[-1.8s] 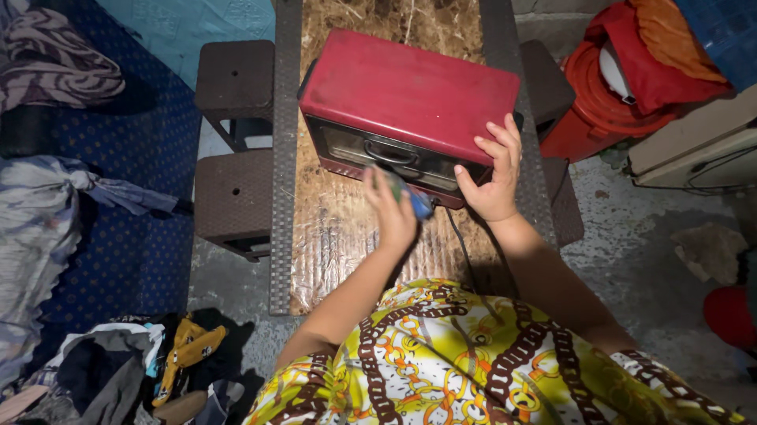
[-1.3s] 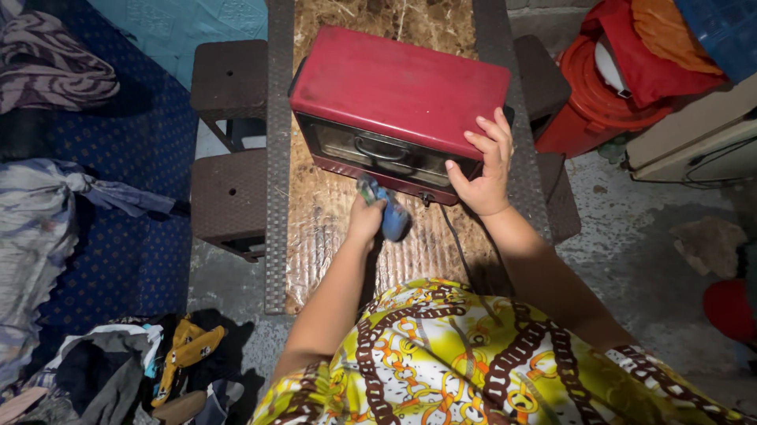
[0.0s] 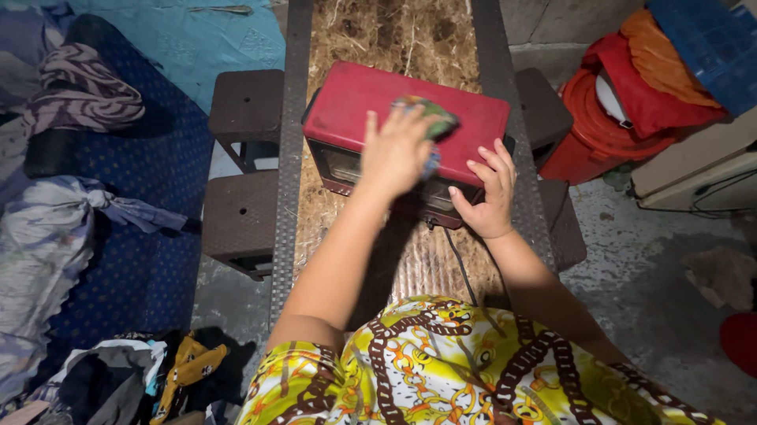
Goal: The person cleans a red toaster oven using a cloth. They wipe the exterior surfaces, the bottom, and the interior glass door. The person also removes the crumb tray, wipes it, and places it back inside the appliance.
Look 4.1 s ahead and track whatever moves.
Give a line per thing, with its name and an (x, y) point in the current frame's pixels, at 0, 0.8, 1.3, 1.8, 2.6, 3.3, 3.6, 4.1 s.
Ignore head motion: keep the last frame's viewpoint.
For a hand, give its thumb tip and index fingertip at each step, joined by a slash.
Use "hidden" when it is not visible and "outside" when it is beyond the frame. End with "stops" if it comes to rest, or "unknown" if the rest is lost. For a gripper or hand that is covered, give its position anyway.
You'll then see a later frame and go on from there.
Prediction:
red toaster oven: (405, 139) (409, 138) (410, 141) (412, 143) (412, 145) (420, 138) stops
green and blue patterned cloth: (428, 124) (496, 137) (392, 59) (430, 87) (355, 83) (503, 138) (507, 108) (503, 149)
left hand: (427, 143)/(437, 115) (503, 159)/(509, 127) (389, 73)/(384, 42) (437, 113)/(433, 75) (356, 103)/(350, 74) (512, 164)/(512, 126) (515, 130)/(513, 91) (507, 169)/(506, 133)
right hand: (453, 190)/(471, 166) (455, 190)/(485, 159) (458, 188)/(476, 164) (457, 189)/(477, 164) (457, 191)/(478, 166) (468, 187)/(505, 151) (462, 189)/(517, 149) (468, 190)/(501, 154)

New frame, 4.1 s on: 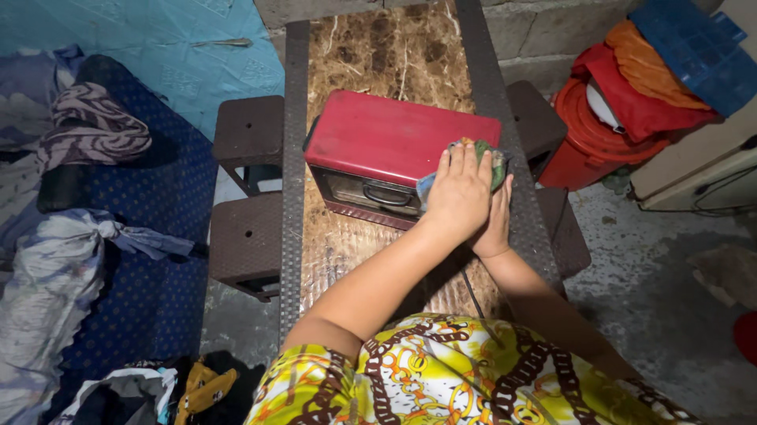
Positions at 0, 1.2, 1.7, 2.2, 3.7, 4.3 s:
green and blue patterned cloth: (483, 163) (445, 135) (385, 123) (433, 137) (479, 132) (348, 109)
left hand: (488, 182)/(484, 147) (448, 159)/(442, 125) (379, 143)/(378, 114) (435, 159)/(433, 128) (490, 153)/(482, 113) (349, 132)/(342, 98)
right hand: (454, 204)/(482, 168) (451, 203)/(495, 165) stops

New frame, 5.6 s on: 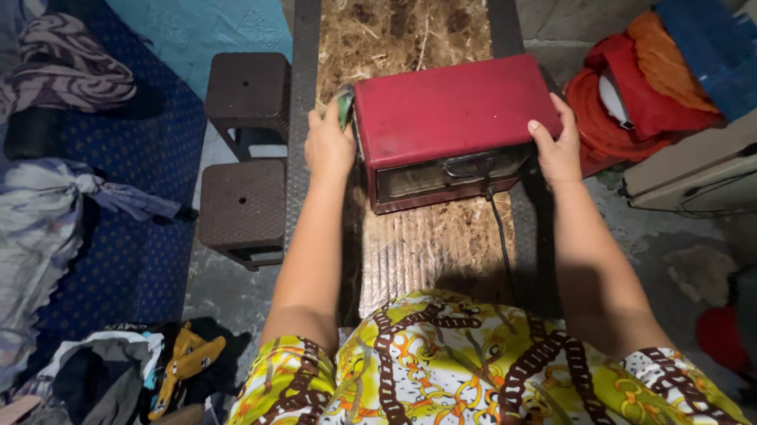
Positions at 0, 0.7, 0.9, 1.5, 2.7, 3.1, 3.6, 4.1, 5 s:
red toaster oven: (453, 130) (450, 129) (449, 129) (448, 125) (439, 129) (431, 114) (432, 115) (427, 103) (429, 96)
green and blue patterned cloth: (344, 109) (362, 207) (378, 178) (366, 183) (354, 173) (364, 134) (385, 149) (449, 146) (381, 180)
left hand: (347, 124)/(337, 100) (343, 186)/(356, 190) (368, 171)/(344, 160) (365, 183)/(349, 167) (352, 150)/(334, 146) (393, 152)/(385, 122) (389, 177)/(402, 147) (443, 184)/(462, 152) (399, 194)/(383, 177)
right hand: (531, 125)/(549, 97) (527, 125)/(549, 100) (525, 132)/(550, 108) (523, 132)/(550, 107) (501, 151)/(513, 151) (498, 129)/(507, 132) (497, 129)/(507, 134) (493, 117)/(505, 126) (495, 101)/(507, 116)

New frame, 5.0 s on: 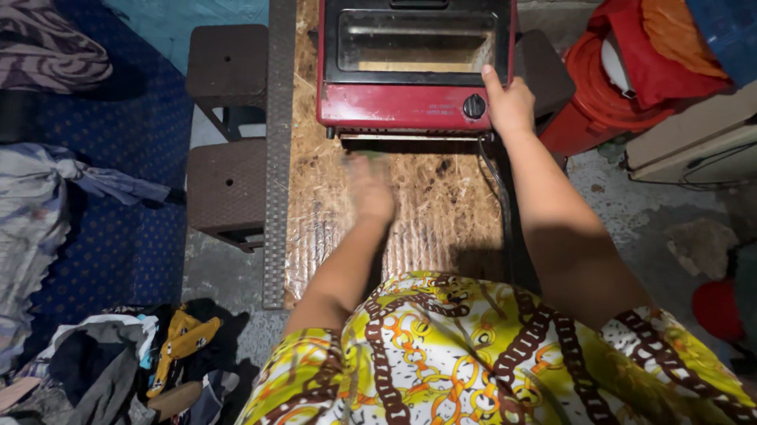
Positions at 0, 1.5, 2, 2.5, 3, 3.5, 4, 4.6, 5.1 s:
green and blue patterned cloth: (367, 157) (449, 102) (338, 94) (445, 96) (343, 67) (485, 80) (338, 87) (317, 59) (318, 15)
left hand: (387, 172)/(369, 153) (454, 135)/(464, 107) (338, 131)/(343, 99) (447, 134)/(456, 103) (352, 96)/(350, 66) (483, 110)/(495, 89) (339, 128)/(340, 93) (328, 100)/(324, 63) (331, 54)/(326, 18)
right hand: (486, 66)/(499, 84) (489, 74)/(502, 88) (486, 73)/(497, 85) (484, 72)/(497, 87) (485, 80)/(497, 91) (508, 85)/(499, 97) (482, 89)/(497, 95) (487, 86)/(499, 97) (489, 87)/(500, 97)

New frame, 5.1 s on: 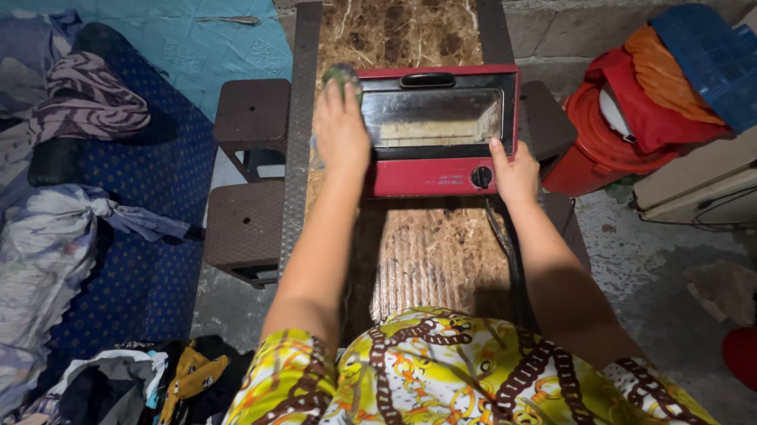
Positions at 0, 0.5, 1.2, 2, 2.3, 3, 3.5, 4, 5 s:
green and blue patterned cloth: (339, 81) (343, 86) (470, 122) (434, 131) (477, 104) (377, 104) (444, 129) (504, 83) (507, 87)
left hand: (350, 113)/(347, 84) (356, 114)/(352, 91) (493, 144)/(498, 124) (449, 152)/(453, 138) (495, 128)/(492, 117) (399, 135)/(389, 100) (451, 164)/(464, 134) (507, 119)/(521, 83) (509, 124)/(522, 87)
right hand: (494, 140)/(505, 147) (493, 138)/(504, 148) (507, 136)/(505, 145) (511, 135)/(507, 145) (510, 134)/(505, 146) (509, 137)/(505, 148) (512, 139)/(507, 146) (510, 140)/(504, 144) (525, 141)/(514, 148)

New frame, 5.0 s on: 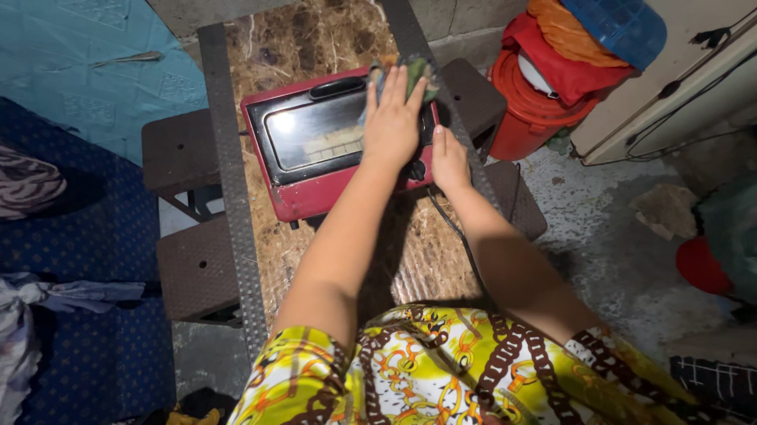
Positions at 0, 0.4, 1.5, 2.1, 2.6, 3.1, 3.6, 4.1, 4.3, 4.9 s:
green and blue patterned cloth: (405, 79) (341, 162) (438, 177) (356, 163) (278, 219) (257, 179) (239, 121) (265, 186) (262, 165) (268, 165)
left hand: (417, 114)/(419, 76) (346, 199)/(354, 164) (456, 196)/(438, 183) (366, 198)/(361, 160) (249, 206)/(255, 198) (268, 194)/(249, 166) (249, 155)/(241, 115) (275, 215)/(266, 181) (275, 195)/(263, 160) (288, 184)/(274, 156)
right hand: (440, 127)/(435, 134) (439, 127)/(434, 133) (432, 118)/(424, 132) (423, 124)/(428, 131) (423, 128)/(427, 134) (427, 131)/(431, 130) (427, 132)/(431, 137) (424, 128)/(429, 130) stops

